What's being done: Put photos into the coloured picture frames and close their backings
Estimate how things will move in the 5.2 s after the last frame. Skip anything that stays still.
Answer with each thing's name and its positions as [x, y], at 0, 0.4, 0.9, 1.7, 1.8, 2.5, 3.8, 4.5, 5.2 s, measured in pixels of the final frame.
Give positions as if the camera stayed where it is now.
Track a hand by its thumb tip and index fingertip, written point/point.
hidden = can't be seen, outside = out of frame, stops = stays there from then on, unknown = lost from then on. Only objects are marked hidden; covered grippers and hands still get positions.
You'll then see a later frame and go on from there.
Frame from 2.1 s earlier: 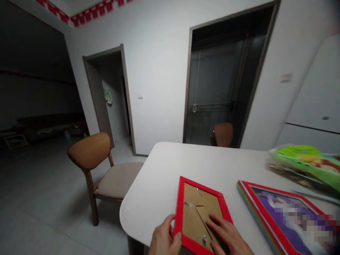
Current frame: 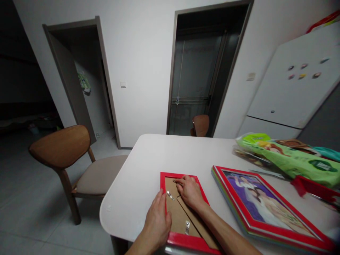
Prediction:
red picture frame: [186, 208] [185, 208] [187, 210] [187, 209] [188, 210] [197, 210] stops
brown backing board with stand: [185, 207] [183, 207] [185, 208] [141, 200] [141, 200] stops
photo of couple in red dress and dark suit: hidden hidden hidden [185, 206] [185, 206] [186, 192] [162, 200] [196, 202] [191, 203]
left hand: [168, 212]/[166, 193] [169, 212]/[166, 194] [171, 211]/[166, 194] [132, 191]/[132, 194] [132, 191]/[130, 193] [200, 208]/[194, 180] [165, 227]/[166, 200] [174, 199]/[168, 184] [184, 231]/[185, 210]
right hand: [178, 183]/[175, 180] [192, 229]/[183, 220] [192, 214]/[186, 199] [205, 206]/[204, 192] [207, 205]/[204, 191] [203, 194]/[206, 178] [172, 195]/[168, 189] [205, 193]/[196, 184] [201, 193]/[198, 185]

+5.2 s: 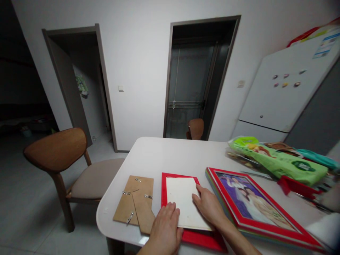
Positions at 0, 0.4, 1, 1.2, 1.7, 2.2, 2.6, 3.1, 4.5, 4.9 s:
red picture frame: [187, 207] [187, 207] [187, 207] [187, 207] [187, 207] [187, 207] [184, 202] [185, 203] [178, 201] [179, 201]
brown backing board with stand: [136, 200] [136, 200] [136, 202] [152, 196] [192, 198] [184, 202] stops
left hand: [179, 230]/[180, 210] [159, 225]/[158, 201] [127, 230]/[130, 211] [144, 227]/[146, 198] [184, 230]/[183, 198] [177, 223]/[180, 215] [182, 246]/[177, 224] [179, 244]/[175, 226] [177, 246]/[175, 222] [176, 245]/[175, 225]
right hand: [195, 193]/[193, 186] [191, 201]/[189, 193] [151, 222]/[143, 200] [173, 219]/[164, 199] [217, 215]/[204, 201] [201, 225]/[193, 210] [197, 202]/[192, 202] [198, 200]/[195, 202] [173, 181]/[173, 184] [166, 194]/[165, 199]

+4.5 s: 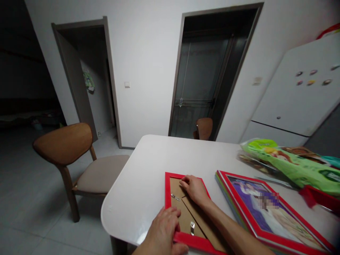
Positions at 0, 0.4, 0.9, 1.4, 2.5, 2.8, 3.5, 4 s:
red picture frame: [191, 208] [192, 209] [193, 208] [195, 207] [218, 202] [254, 199] [306, 213] [211, 167]
brown backing board with stand: [191, 207] [190, 206] [190, 205] [190, 205] [207, 195] hidden hidden hidden
photo of couple in red dress and dark suit: hidden hidden hidden hidden hidden [246, 200] [294, 208] [208, 166]
stack of coloured frames with purple wedding photo: [268, 210] [268, 210] [268, 210] [268, 210] [268, 210] [268, 210] [268, 210] [204, 174]
left hand: [185, 253]/[182, 227] [184, 251]/[183, 230] [183, 248]/[181, 233] [182, 250]/[183, 230] [216, 242]/[205, 232] unknown
right hand: [181, 182]/[180, 185] [173, 195]/[171, 200] [199, 238]/[190, 240] [199, 230]/[193, 235] [206, 232]/[197, 221] [243, 217]/[228, 195] outside/[326, 216] [229, 176]/[224, 174]

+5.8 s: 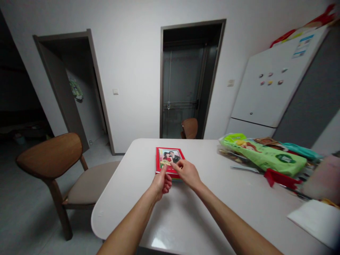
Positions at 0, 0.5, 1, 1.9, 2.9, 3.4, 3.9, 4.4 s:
red picture frame: [171, 159] [182, 177] [190, 222] [184, 222] [178, 221] stops
brown backing board with stand: hidden hidden [189, 220] [183, 221] [179, 219] stops
photo of couple in red dress and dark suit: [171, 159] [183, 176] hidden hidden hidden hidden hidden hidden
left hand: [163, 162]/[170, 178] [176, 177]/[176, 176] outside/[220, 253] [175, 226]/[172, 206] [160, 214]/[162, 196] [160, 213]/[161, 197] unknown
right hand: [172, 165]/[175, 170] [187, 174]/[186, 167] [210, 214]/[197, 203] [201, 218]/[193, 207] [173, 192]/[170, 191] [164, 207]/[163, 210] [188, 246]/[177, 244] [182, 234]/[175, 221]

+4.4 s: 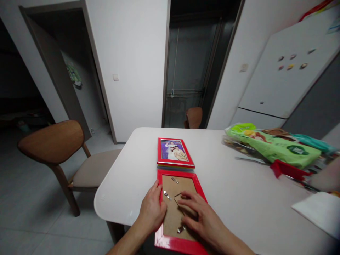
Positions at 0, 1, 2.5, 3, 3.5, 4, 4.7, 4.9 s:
red picture frame: [181, 207] [185, 207] [196, 208] [193, 208] stops
brown backing board with stand: [181, 205] [138, 196] [134, 198] stops
photo of couple in red dress and dark suit: hidden [184, 205] [162, 202] [161, 202] [167, 177] [200, 211] [191, 203] [191, 203]
left hand: [162, 200]/[163, 183] [131, 182]/[132, 185] [144, 195]/[147, 184] [166, 241]/[164, 202] [163, 202]/[164, 182] [180, 227]/[179, 201] [183, 239]/[185, 213] [185, 239]/[186, 214]
right hand: [184, 219]/[177, 206] [202, 197]/[199, 184] [211, 192]/[209, 186] [174, 194]/[174, 187] [180, 183]/[176, 178] [209, 193]/[200, 182] [199, 186]/[197, 185] [198, 189]/[199, 185]

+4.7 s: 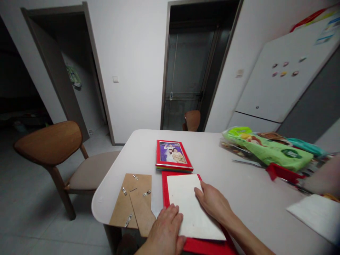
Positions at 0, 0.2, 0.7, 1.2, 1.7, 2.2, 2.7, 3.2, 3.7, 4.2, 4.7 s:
red picture frame: [190, 209] [190, 209] [190, 209] [190, 209] [190, 209] [189, 203] [189, 204] [186, 203] [184, 205] [186, 206] [189, 205]
brown backing board with stand: [133, 200] [133, 200] [135, 201] [177, 203] [187, 203] stops
left hand: [182, 242]/[183, 216] [184, 242]/[185, 217] [117, 228]/[127, 204] [170, 234]/[171, 210] [187, 235]/[185, 216] outside/[183, 217] outside/[182, 218] outside/[182, 227] outside/[181, 232] [187, 254]/[180, 230] [184, 254]/[179, 230]
right hand: [197, 189]/[196, 187] [196, 192]/[198, 188] [141, 226]/[141, 202] [196, 227]/[186, 204] [206, 228]/[197, 210] [200, 202]/[196, 195] [186, 186]/[182, 182] [178, 175]/[180, 178] [172, 192]/[169, 194] [177, 199]/[171, 202] [200, 236]/[187, 233]

